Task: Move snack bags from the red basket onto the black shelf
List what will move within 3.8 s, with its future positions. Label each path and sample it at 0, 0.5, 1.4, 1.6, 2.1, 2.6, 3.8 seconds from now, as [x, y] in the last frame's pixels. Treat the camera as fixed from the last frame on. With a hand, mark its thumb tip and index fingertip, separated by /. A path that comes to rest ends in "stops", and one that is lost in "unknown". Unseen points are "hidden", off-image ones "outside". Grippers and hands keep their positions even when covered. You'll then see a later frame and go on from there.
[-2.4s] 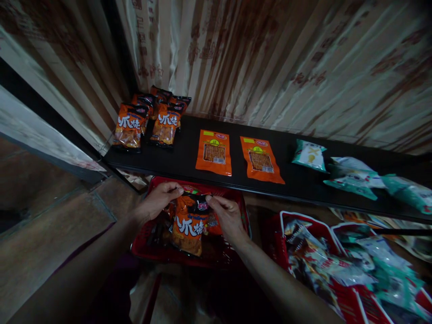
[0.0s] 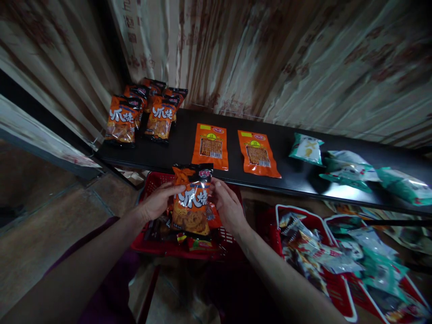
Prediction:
orange and black snack bag: [192, 202] [182, 182] [178, 181] [180, 181] [181, 176] [181, 176] [184, 183]
left hand: [187, 187]/[192, 186] [175, 173]/[181, 172] [168, 169]/[178, 167] [172, 170]/[182, 168] [178, 174]/[184, 171] [178, 172]/[181, 169] [176, 173]/[191, 177]
right hand: [217, 182]/[208, 180] [201, 197]/[196, 187] [194, 200]/[189, 198] [196, 197]/[191, 197] [195, 199]/[194, 192] [190, 202]/[192, 204] [192, 206]/[195, 211]

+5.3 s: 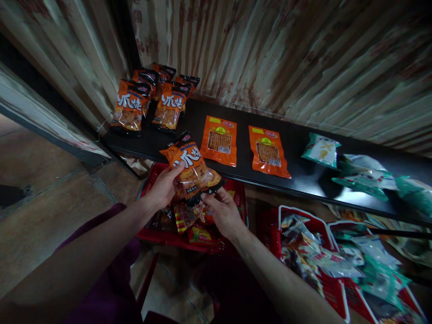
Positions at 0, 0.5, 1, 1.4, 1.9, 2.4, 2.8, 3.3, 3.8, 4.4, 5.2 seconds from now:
orange and black snack bag: [192, 168] [198, 165] [195, 168] [190, 175] [185, 177] [184, 173] [183, 173] [183, 172] [183, 171] [186, 174] [187, 176]
left hand: [185, 163]/[189, 163] [186, 163]/[184, 164] [182, 166]/[182, 163] [176, 161]/[194, 165] [182, 169]/[190, 163] [174, 160]/[191, 161] [172, 159]/[189, 160] [171, 158]/[189, 160] [171, 158]/[192, 161] [171, 156]/[187, 156] [174, 159]/[185, 159]
right hand: [201, 194]/[206, 194] [204, 195]/[203, 190] [206, 198]/[207, 205] [196, 204]/[192, 208] [191, 206]/[187, 208] [190, 204]/[186, 201] [193, 201]/[190, 200] [199, 193]/[205, 187] [195, 195]/[197, 187] [195, 195]/[199, 189] [199, 193]/[203, 188]

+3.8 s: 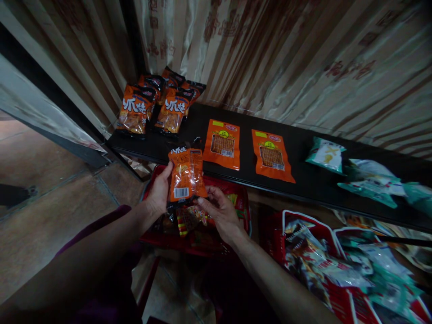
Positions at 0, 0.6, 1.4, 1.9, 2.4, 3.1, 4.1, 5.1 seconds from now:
orange and black snack bag: [186, 175] [189, 177] [191, 180] [188, 183] [186, 186] [185, 187] [186, 183] [192, 189]
left hand: [175, 161]/[195, 165] [175, 159]/[190, 160] [178, 162]/[188, 162] [180, 167]/[188, 165] [181, 163]/[186, 166] [181, 166]/[187, 171] [174, 161]/[192, 165] [188, 183]/[188, 159]
right hand: [198, 199]/[201, 191] [199, 199]/[202, 192] [203, 197]/[207, 191] [205, 192]/[202, 193] [199, 196]/[198, 197] [200, 201]/[198, 181] [192, 208]/[197, 181] [189, 215]/[197, 185]

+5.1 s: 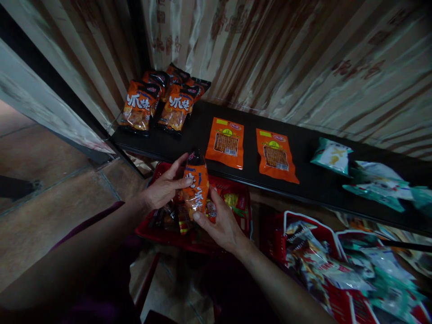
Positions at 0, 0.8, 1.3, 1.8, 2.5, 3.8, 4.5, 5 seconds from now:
orange and black snack bag: [195, 186] [198, 183] [196, 179] [197, 178] [174, 158] [125, 103] [131, 110] [132, 109]
left hand: [192, 180]/[192, 156] [190, 176]/[197, 165] [188, 184]/[191, 162] [189, 184]/[192, 163] [164, 165]/[164, 149] [132, 115]/[117, 93] [140, 121]/[118, 95] [141, 121]/[119, 96]
right hand: [192, 212]/[200, 183] [201, 207]/[202, 181] [204, 199]/[210, 175] [197, 196]/[203, 173] [170, 174]/[180, 156] [125, 123]/[137, 104] unknown

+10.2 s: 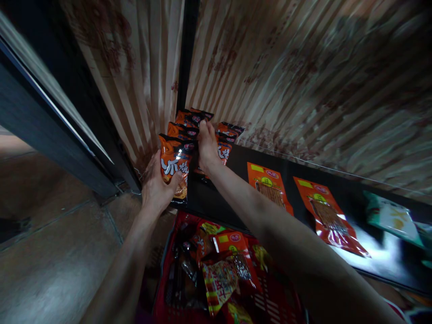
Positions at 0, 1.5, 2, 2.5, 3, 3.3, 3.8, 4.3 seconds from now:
orange and black snack bag: [175, 167] [181, 160] [169, 156] [171, 157] stops
left hand: [178, 172]/[161, 150] [171, 169]/[158, 149] [168, 169]/[153, 147] [168, 170]/[158, 148] [170, 170]/[160, 149] [173, 173]/[159, 151] [171, 175]/[162, 155] [169, 176]/[158, 154]

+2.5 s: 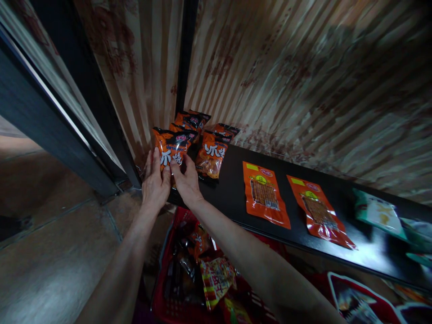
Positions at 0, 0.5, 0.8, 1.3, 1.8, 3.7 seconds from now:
left hand: [168, 166]/[159, 147] [170, 166]/[161, 147] [172, 169]/[159, 149] [170, 171]/[162, 153] [168, 172]/[159, 152] [206, 255]/[209, 243]
right hand: [174, 160]/[182, 150] [175, 160]/[183, 151] [175, 163]/[185, 152] [174, 169]/[182, 156] [173, 171]/[181, 157] [233, 260]/[235, 250]

